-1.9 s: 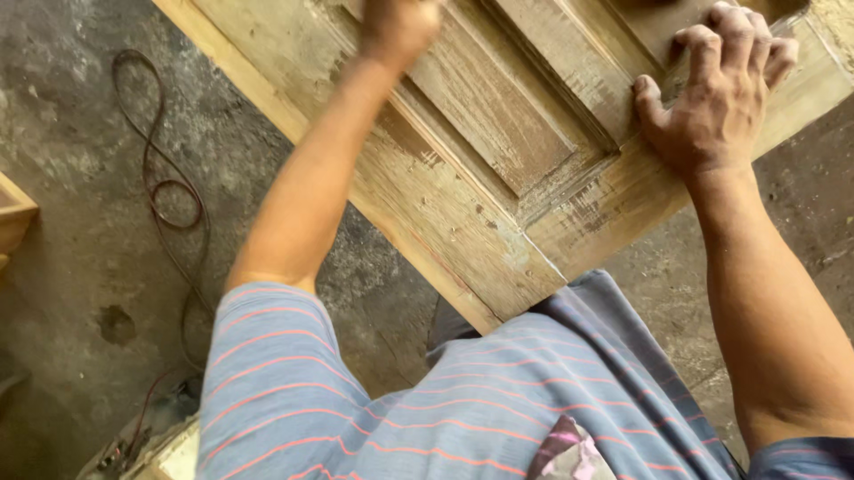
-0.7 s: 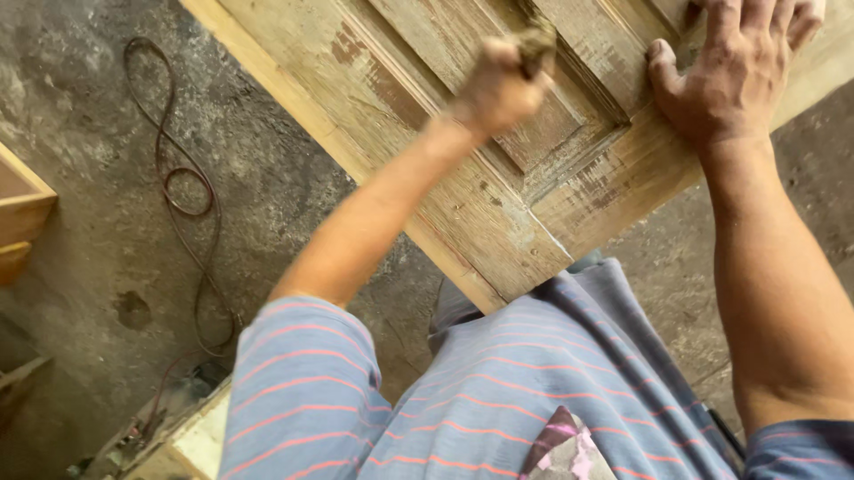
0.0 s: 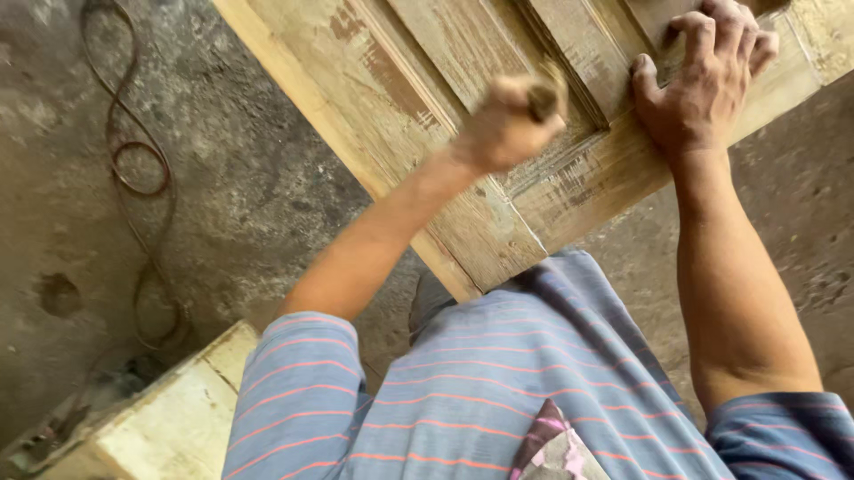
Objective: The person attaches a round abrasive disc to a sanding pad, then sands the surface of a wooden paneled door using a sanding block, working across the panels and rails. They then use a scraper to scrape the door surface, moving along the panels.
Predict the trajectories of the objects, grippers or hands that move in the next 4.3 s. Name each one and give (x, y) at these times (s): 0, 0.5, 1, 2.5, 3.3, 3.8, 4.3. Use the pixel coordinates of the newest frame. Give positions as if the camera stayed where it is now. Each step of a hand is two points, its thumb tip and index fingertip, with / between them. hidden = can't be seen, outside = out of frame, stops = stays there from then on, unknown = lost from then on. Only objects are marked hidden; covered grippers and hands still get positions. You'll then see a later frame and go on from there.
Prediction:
scraper with dark wooden handle: (543, 99) (494, 111) (565, 114) outside (435, 34) (456, 109) (429, 60)
left hand: (547, 122)/(540, 130) (527, 139)/(501, 132) (593, 139)/(567, 124) (401, 209)/(372, 241) stops
right hand: (654, 73)/(679, 38) (637, 58)/(659, 28) (569, 152)/(546, 117) (454, 21)/(455, 25) (404, 79)/(437, 83) (414, 108)/(432, 104) (410, 95)/(427, 87)

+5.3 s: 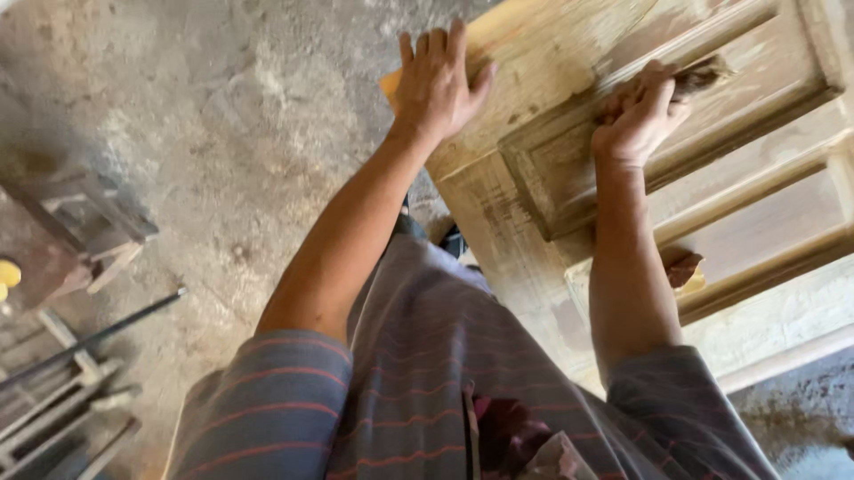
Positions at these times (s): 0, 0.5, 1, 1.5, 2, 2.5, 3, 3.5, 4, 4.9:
scraper with dark wooden handle: (683, 84) (634, 89) (600, 129) outside (799, 87) outside (708, 119) (596, 231) (547, 220) (516, 108)
left hand: (496, 60)/(459, 3) (493, 67)/(459, 13) (503, 61)/(467, 5) (511, 54)/outside (506, 59)/outside (502, 62)/(466, 6) (497, 72)/(465, 22) (502, 143)/(512, 83) (523, 218)/(544, 207) (481, 109)/(527, 71)
right hand: (628, 44)/(605, 74) (610, 55)/(599, 86) (590, 112)/(595, 122) (817, 58)/(804, 62) (848, 3)/(846, 32) outside (736, 77)/(701, 113) (583, 195)/(577, 213) (538, 195)/(561, 210) (498, 101)/(522, 104)

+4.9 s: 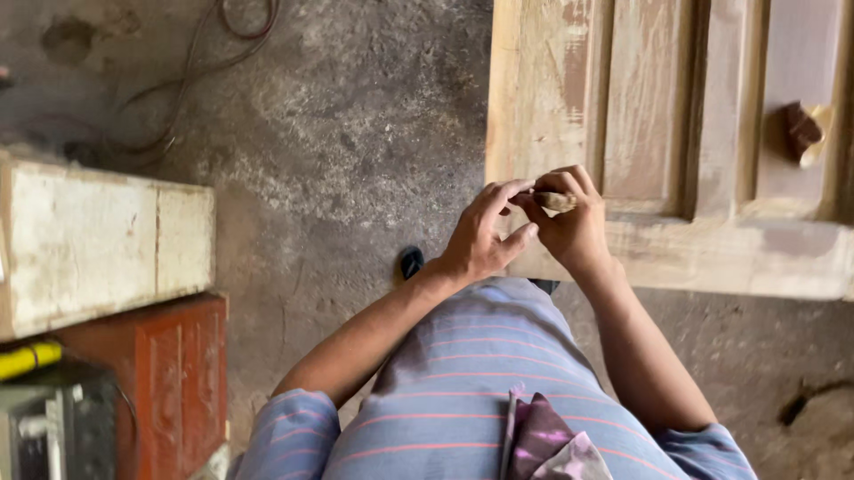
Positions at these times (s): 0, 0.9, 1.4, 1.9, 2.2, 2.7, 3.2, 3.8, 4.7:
scraper with dark wooden handle: (547, 200) (528, 169) (619, 204) (669, 89) (675, 142) (681, 77) (691, 114) (688, 113) (675, 69)
left hand: (533, 227)/(531, 183) (524, 157)/(542, 152) (607, 21)/(638, 2) outside outside outside outside outside outside
right hand: (528, 207)/(545, 193) (503, 180)/(516, 164) (604, 164)/(611, 175) (671, 83)/(670, 85) (687, 101)/(688, 113) (687, 58)/(682, 58) (696, 80)/(689, 77) (693, 79)/(693, 73) (679, 54)/(674, 53)

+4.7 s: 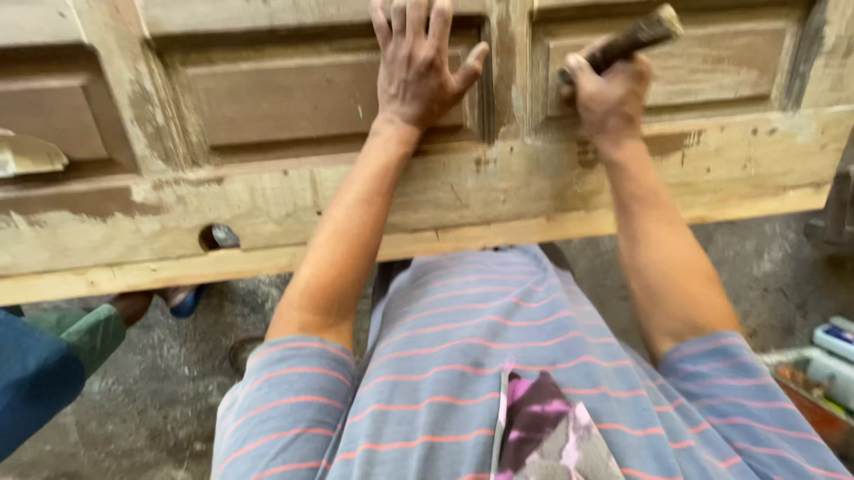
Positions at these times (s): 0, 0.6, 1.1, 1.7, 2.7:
scraper with dark wooden handle: (619, 47) (640, 38) (637, 15) (604, 23) (631, 55)
right hand: (590, 41)/(592, 48) (612, 22)/(614, 29) (603, 10)/(603, 15) (593, 13)/(607, 9) (593, 48)/(592, 60)

